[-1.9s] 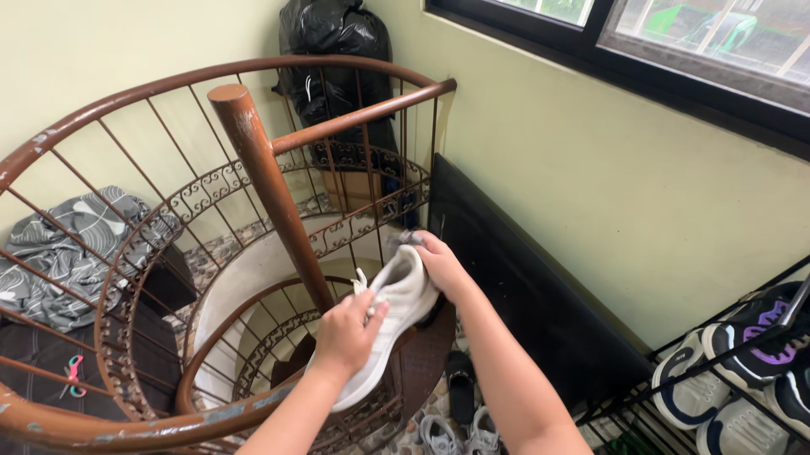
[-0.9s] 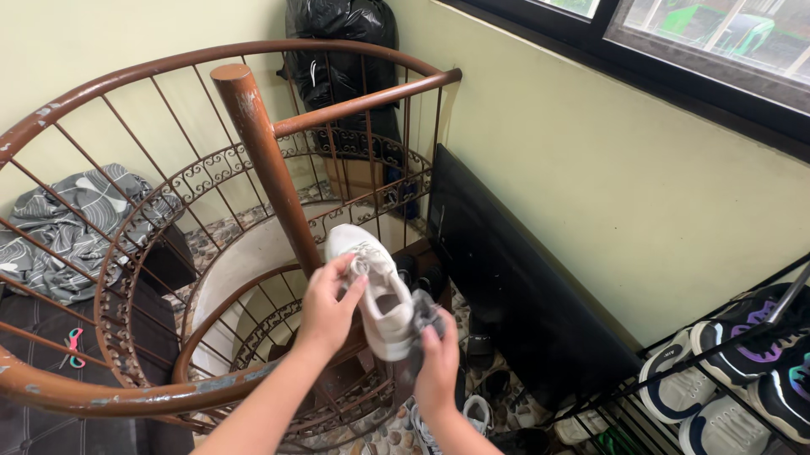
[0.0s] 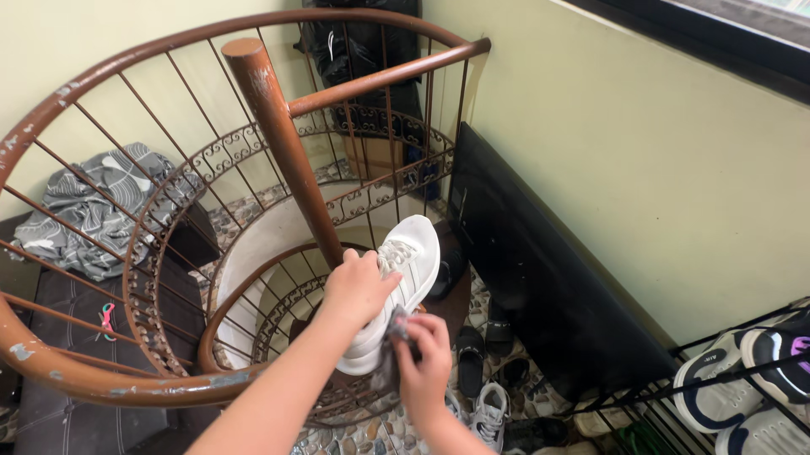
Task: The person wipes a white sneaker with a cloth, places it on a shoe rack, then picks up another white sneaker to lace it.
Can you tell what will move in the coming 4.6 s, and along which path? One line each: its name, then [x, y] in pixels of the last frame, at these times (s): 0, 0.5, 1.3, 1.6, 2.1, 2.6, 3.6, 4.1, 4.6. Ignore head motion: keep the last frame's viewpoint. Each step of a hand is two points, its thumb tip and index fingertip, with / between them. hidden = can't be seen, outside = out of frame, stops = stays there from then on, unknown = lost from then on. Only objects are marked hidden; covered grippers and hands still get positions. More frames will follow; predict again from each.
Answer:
gray patterned cloth: [396, 339] [404, 323] [439, 242] [425, 295] [395, 207] [423, 245] [401, 331] [427, 217] [417, 297]
right hand: [397, 332]/[402, 318] [414, 295]/[421, 302] [440, 237]/[448, 236] [414, 296]/[433, 286] [392, 209]/[394, 197] [417, 243]/[424, 234] [393, 336]/[400, 326] [427, 212]/[434, 211] [409, 298]/[418, 293]

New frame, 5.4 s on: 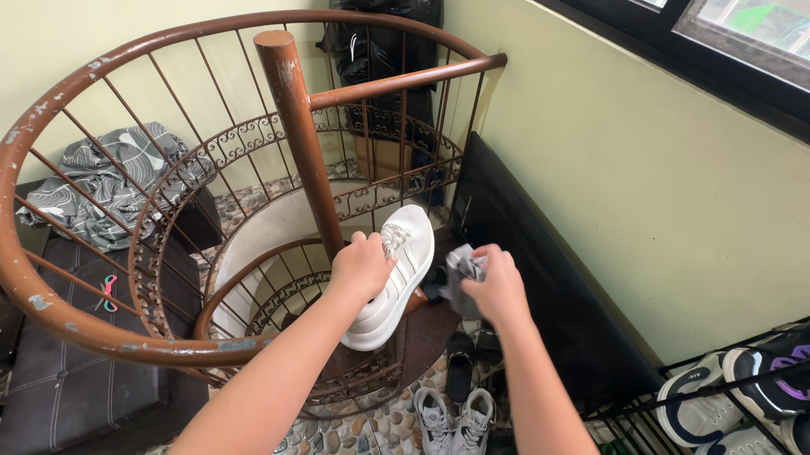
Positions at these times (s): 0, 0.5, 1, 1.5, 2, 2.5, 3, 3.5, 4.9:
gray patterned cloth: [462, 276] [403, 321] [402, 316] [392, 328] [438, 238] [436, 224] [413, 210] [438, 230] [433, 269]
right hand: [461, 282]/[473, 258] [401, 308]/[407, 305] [408, 294]/[411, 290] [402, 303]/[405, 304] [435, 235]/[440, 238] [443, 211]/[446, 213] [401, 219]/[410, 205] [435, 233]/[435, 220] [434, 260]/[440, 265]

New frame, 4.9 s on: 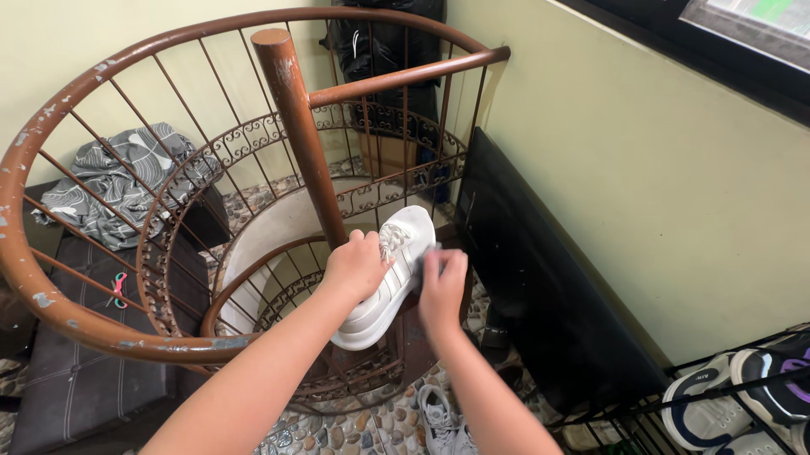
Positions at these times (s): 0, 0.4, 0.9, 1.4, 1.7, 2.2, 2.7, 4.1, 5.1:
white sneaker: [389, 278] [391, 277] [389, 278] [384, 275] [385, 277] [387, 276] [397, 264] [416, 295] [387, 306]
gray patterned cloth: [428, 267] [417, 293] [438, 272] [415, 250] [390, 197] [411, 275] [412, 289] [403, 340] [420, 239]
left hand: [392, 261]/[373, 248] [394, 262]/[375, 249] [393, 262]/[375, 249] [390, 261]/[374, 249] [390, 259]/[373, 248] [392, 258]/[372, 245] [391, 249]/[372, 239] [430, 275]/[402, 274] [425, 278]/[399, 276]
right hand: [428, 257]/[435, 262] [413, 283]/[417, 287] [444, 252]/[448, 256] [417, 240]/[424, 235] [388, 194]/[396, 187] [409, 295]/[412, 272] [412, 306]/[421, 281] [367, 344]/[391, 317] [440, 202]/[445, 228]

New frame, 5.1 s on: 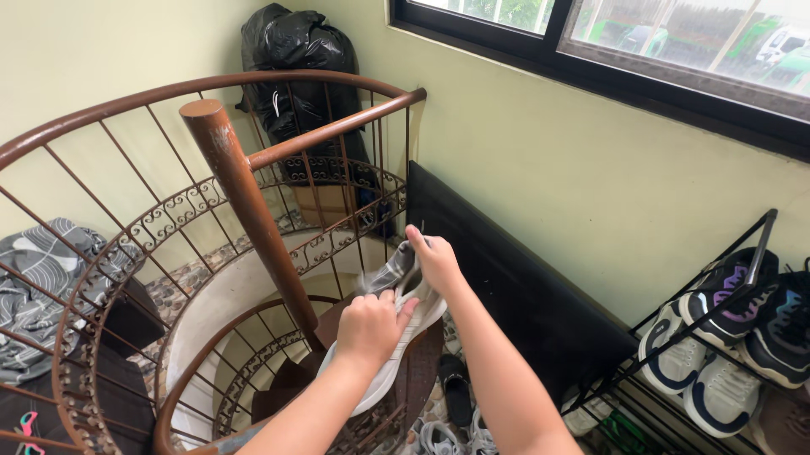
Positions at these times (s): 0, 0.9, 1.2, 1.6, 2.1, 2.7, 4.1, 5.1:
gray patterned cloth: [394, 268] [406, 269] [437, 226] [391, 257] [455, 305] [413, 308] [366, 295] [407, 279]
left hand: [413, 301]/[386, 306] [411, 300]/[380, 306] [408, 299]/[378, 304] [412, 300]/[381, 305] [403, 325]/[356, 282] [376, 393]/[330, 311] [373, 394]/[301, 314] [371, 392]/[314, 307]
right hand: [405, 230]/[413, 253] [418, 273]/[419, 267] [448, 211]/[437, 222] [401, 249]/[400, 250] [464, 309]/[460, 306] [375, 294]/[394, 309] [381, 310]/[371, 295] [401, 257]/[397, 271]

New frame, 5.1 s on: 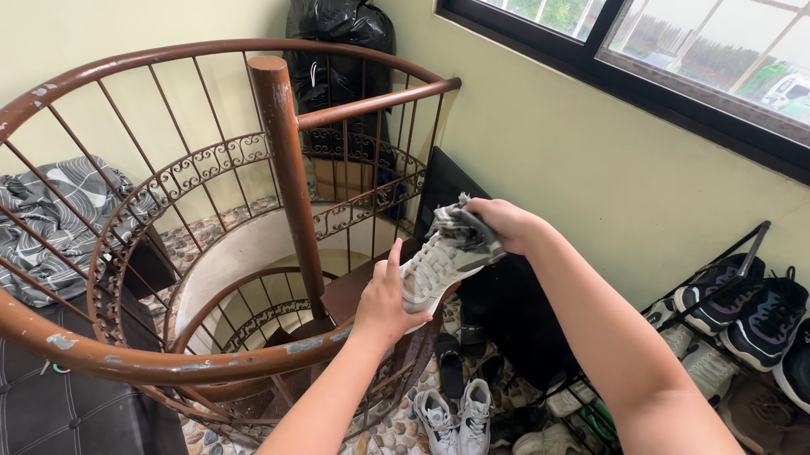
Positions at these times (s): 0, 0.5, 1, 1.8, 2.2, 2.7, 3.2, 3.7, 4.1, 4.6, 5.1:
white sneaker: [443, 263] [425, 292] [431, 287] [427, 279] [430, 268] [431, 274] [433, 274] [435, 270] stops
gray patterned cloth: [466, 230] [478, 245] [555, 139] [453, 244] [481, 201] [469, 203] [422, 222] [407, 227] [444, 316] [381, 287] [409, 290]
left hand: [431, 319]/[395, 237] [436, 303]/[448, 230] [429, 305]/[440, 241] [435, 294]/[413, 258] [433, 326]/[393, 266] [423, 330]/[396, 280] [424, 327]/[395, 278] [414, 346]/[388, 285] [417, 340]/[387, 290] [423, 346]/[400, 293] [430, 313]/[390, 259]
right hand: [464, 210]/[457, 223] [490, 205]/[480, 219] [560, 133]/[566, 113] [436, 225]/[435, 228] [472, 223]/[465, 214] [451, 244]/[442, 228] [440, 238]/[441, 238] [418, 272]/[404, 253] [468, 299]/[471, 284] [408, 288]/[409, 266] [433, 278]/[412, 230]

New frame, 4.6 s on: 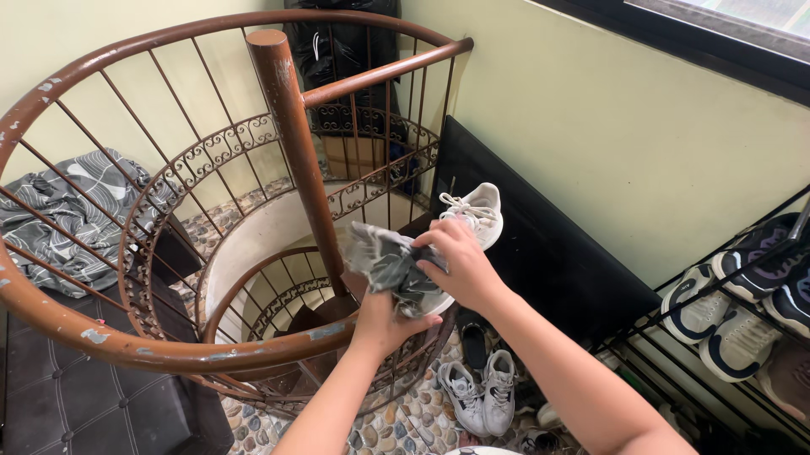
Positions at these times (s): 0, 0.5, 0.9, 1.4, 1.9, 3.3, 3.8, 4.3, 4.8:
white sneaker: [458, 243] [453, 243] [450, 253] [453, 252] [454, 255] [451, 256] [453, 255] [449, 253] [440, 252]
gray patterned cloth: [395, 267] [424, 268] [396, 292] [379, 282] [371, 226] [387, 255] [419, 242] [382, 271] [365, 245]
left hand: [440, 323]/[415, 272] [447, 290]/[403, 238] [402, 306]/[414, 275] [438, 271]/[398, 243] [398, 241]/[369, 218] [399, 254]/[385, 261] [424, 242]/[415, 236] [399, 279]/[374, 263] [368, 242]/[376, 250]
right hand: [422, 266]/[422, 244] [447, 255]/[424, 206] [460, 289]/[433, 238] [452, 289]/[437, 238] [454, 288]/[440, 243] [450, 286]/[439, 245] [446, 284]/[439, 242] [446, 282]/[437, 239] [421, 269]/[438, 241]

